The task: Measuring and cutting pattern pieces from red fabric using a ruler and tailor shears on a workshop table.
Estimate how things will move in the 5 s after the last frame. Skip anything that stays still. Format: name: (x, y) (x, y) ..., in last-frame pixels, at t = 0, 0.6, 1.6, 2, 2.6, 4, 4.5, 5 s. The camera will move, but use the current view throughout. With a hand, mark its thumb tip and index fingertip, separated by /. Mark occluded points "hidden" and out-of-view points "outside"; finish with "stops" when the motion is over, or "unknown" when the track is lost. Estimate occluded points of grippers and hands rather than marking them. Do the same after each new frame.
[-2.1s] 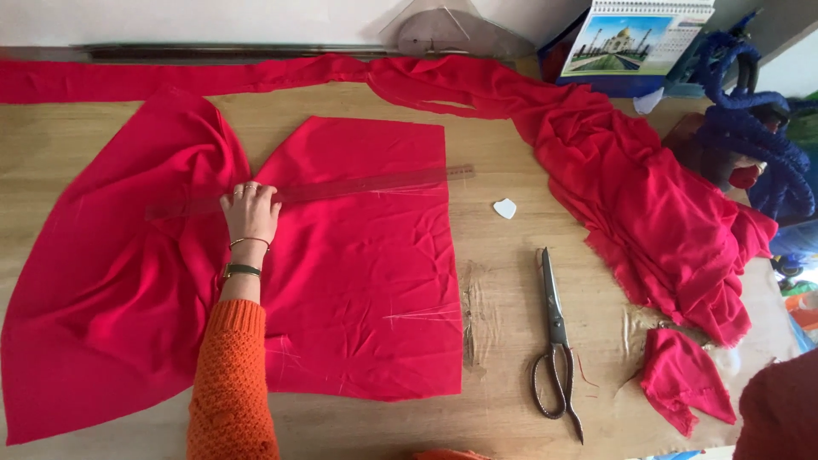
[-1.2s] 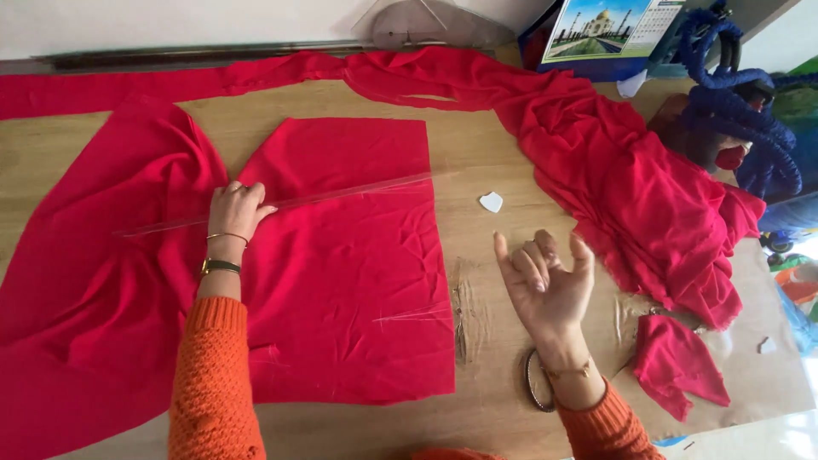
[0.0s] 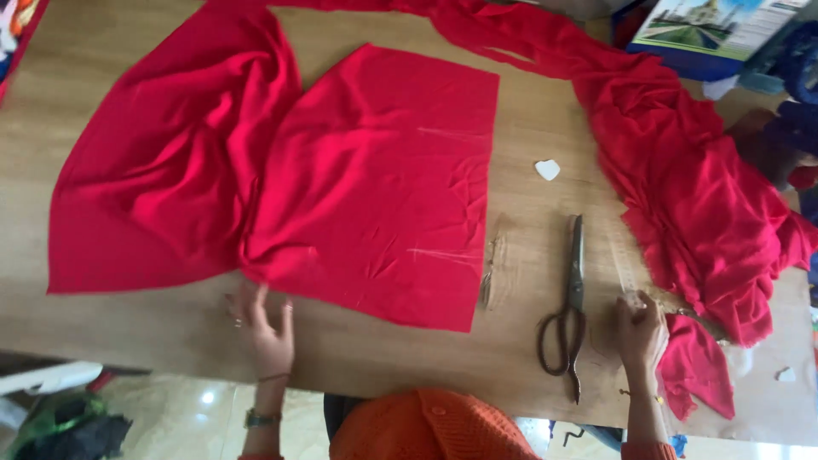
clear plastic ruler: (626, 275) (603, 250) stops
red fabric pattern piece with chalk marks: (275, 179) (275, 179) (277, 166) (262, 154) (263, 156) (199, 273) (272, 125) (219, 155)
left hand: (289, 304)/(266, 286) (240, 302)/(197, 293) (82, 232)/(54, 216) (66, 213)/(37, 200) (388, 226)/(399, 208) outside outside outside
right hand: (621, 299)/(641, 293) (425, 328)/(424, 292) (442, 270)/(457, 250) (416, 247)/(420, 235) (416, 234)/(427, 227) (531, 387)/(521, 367) (623, 100)/(612, 54) (368, 282)/(359, 276)

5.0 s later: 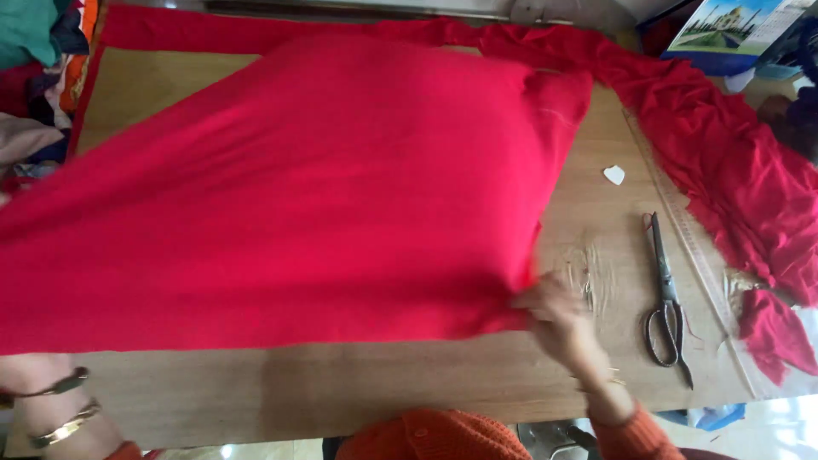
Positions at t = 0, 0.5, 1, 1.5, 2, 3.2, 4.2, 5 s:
red fabric pattern piece with chalk marks: (326, 204) (299, 168) (294, 172) (295, 180) (299, 176) (356, 252) (370, 223) (371, 228)
left hand: outside (139, 303)/(119, 292) (329, 282)/(326, 269) (305, 315)/(301, 295) (298, 291)/(297, 288) (354, 59)/(358, 65) (480, 317)/(465, 282) (511, 328)/(507, 331)
right hand: (511, 306)/(508, 302) (543, 274)/(549, 262) (529, 244)/(528, 227) (553, 244)/(558, 222) (520, 256)/(523, 229) (530, 287)/(522, 293) (587, 321)/(601, 296) (547, 346)/(553, 313)

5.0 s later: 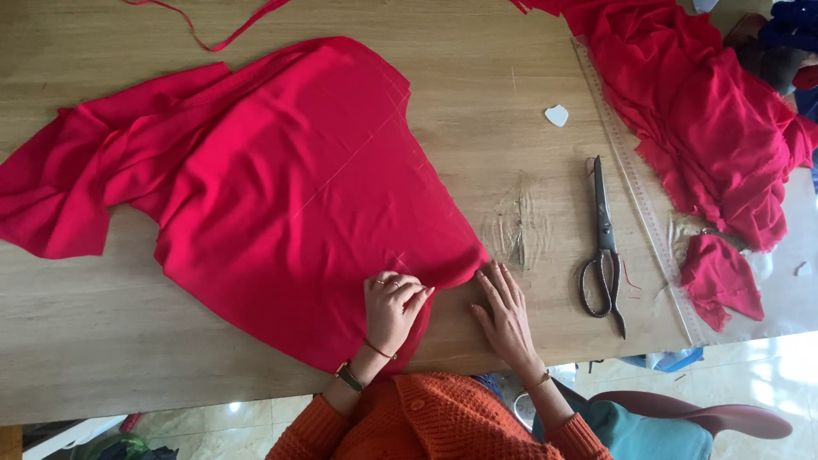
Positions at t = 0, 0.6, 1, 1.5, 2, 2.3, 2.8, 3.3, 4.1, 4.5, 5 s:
black-handled tailor shears: (606, 241) (606, 241) (606, 241) (606, 241) (606, 241) (606, 241) (606, 241) (606, 244) (534, 288) (531, 299) (505, 271)
red fabric pattern piece with chalk marks: (268, 192) (267, 191) (270, 191) (266, 188) (263, 183) (262, 181) (266, 177) stops
left hand: (430, 290)/(425, 293) (426, 286)/(422, 295) (430, 289)/(428, 294) (194, 198)/(170, 186) (361, 135)/(335, 110) (347, 141)/(332, 106) (420, 206)/(397, 168) (470, 260)/(452, 215) (481, 248)/(471, 254) (479, 248)/(479, 248) (475, 248)/(476, 248)
right hand: (471, 306)/(476, 273) (471, 302)/(479, 270) (468, 303)/(476, 271) (449, 306)/(451, 276) (386, 315)/(380, 284) (403, 340)/(395, 320) (562, 275)/(576, 250) (596, 292)/(611, 263) (566, 310)/(517, 287) (548, 316)/(522, 324) (514, 293)/(500, 268)

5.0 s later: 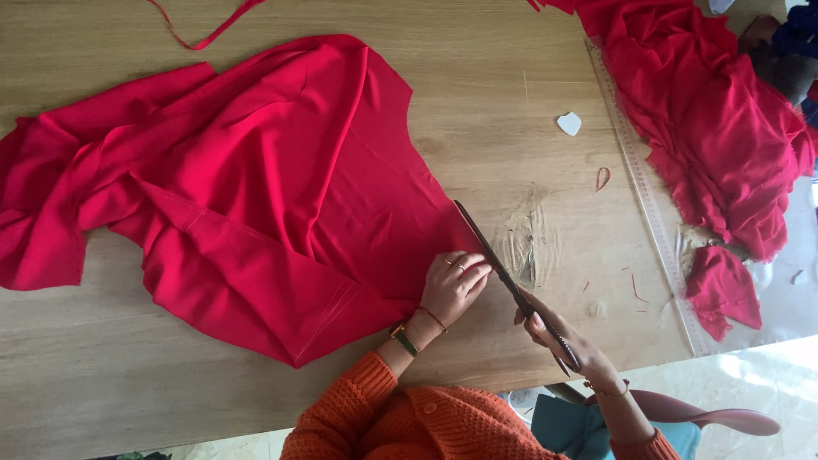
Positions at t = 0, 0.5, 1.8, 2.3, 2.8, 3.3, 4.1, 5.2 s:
black-handled tailor shears: (518, 293) (514, 292) (492, 262) (485, 254) (480, 246) (477, 241) (490, 234) (618, 260)
left hand: (486, 269)/(488, 269) (489, 268)/(489, 268) (488, 278)/(491, 276) (485, 277)/(488, 278) (489, 281)/(489, 283) (490, 282)/(491, 281) (490, 280)/(491, 280) (484, 312)/(491, 308)
right hand: (529, 319)/(511, 288) (522, 318)/(498, 294) (501, 276)/(481, 267) (494, 260)/(479, 280) (482, 250)/(468, 251) (477, 243)/(471, 240) (490, 246)/(479, 235) (595, 278)/(626, 262)

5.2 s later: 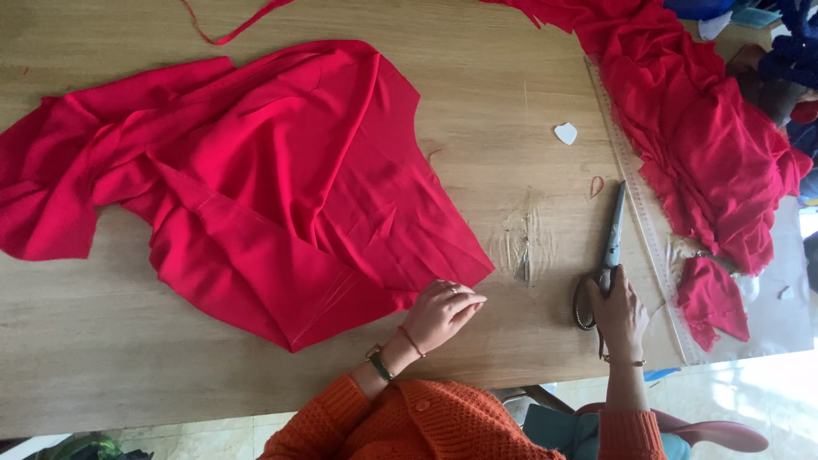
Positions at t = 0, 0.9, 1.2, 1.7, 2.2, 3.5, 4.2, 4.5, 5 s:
red fabric pattern piece with chalk marks: (266, 189) (266, 203) (263, 202) (257, 193) (278, 183) (273, 188) (227, 220) (241, 210) (262, 207)
thin sliver of red fabric: (433, 155) (439, 163) (529, 187) (535, 178) stops
left hand: (478, 304)/(484, 300) (175, 184)/(162, 192) (171, 158)/(161, 165) (502, 278)/(498, 263) (394, 143)/(393, 131) (399, 110)/(386, 95) (218, 203)/(221, 206) (266, 66)/(262, 65) (376, 84)/(367, 63)
right hand: (586, 282)/(617, 268) (445, 196)/(453, 169) (525, 220)/(545, 199) (545, 277)/(556, 257) (524, 275)/(534, 256) (473, 262)/(473, 252) (410, 345)/(408, 341) (459, 266)/(455, 264) (460, 239)/(469, 227)

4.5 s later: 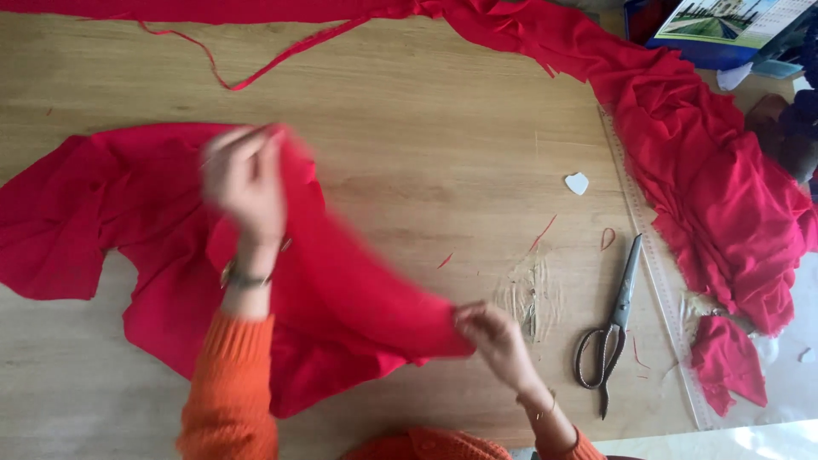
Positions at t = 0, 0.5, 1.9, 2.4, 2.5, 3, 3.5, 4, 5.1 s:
black-handled tailor shears: (617, 321) (617, 321) (615, 311) (614, 314) (615, 313) (622, 338) (560, 375) (538, 364) (536, 353)
red fabric pattern piece with chalk marks: (243, 262) (266, 250) (265, 224) stops
left hand: (273, 132)/(268, 132) (386, 130)/(377, 110) (448, 316)/(443, 299) (464, 317)/(451, 316) (471, 322)/(463, 320) (475, 306)/(473, 299) (475, 294)/(478, 293) (478, 296)/(477, 298) (481, 295)/(478, 299)
right hand: (461, 324)/(457, 322) (463, 290)/(473, 279) (574, 343)/(598, 321) (591, 347)/(621, 324) (596, 350)/(626, 325) (607, 354)/(610, 334) (597, 398)/(545, 387) (556, 366)/(526, 388) (537, 368)/(520, 370)

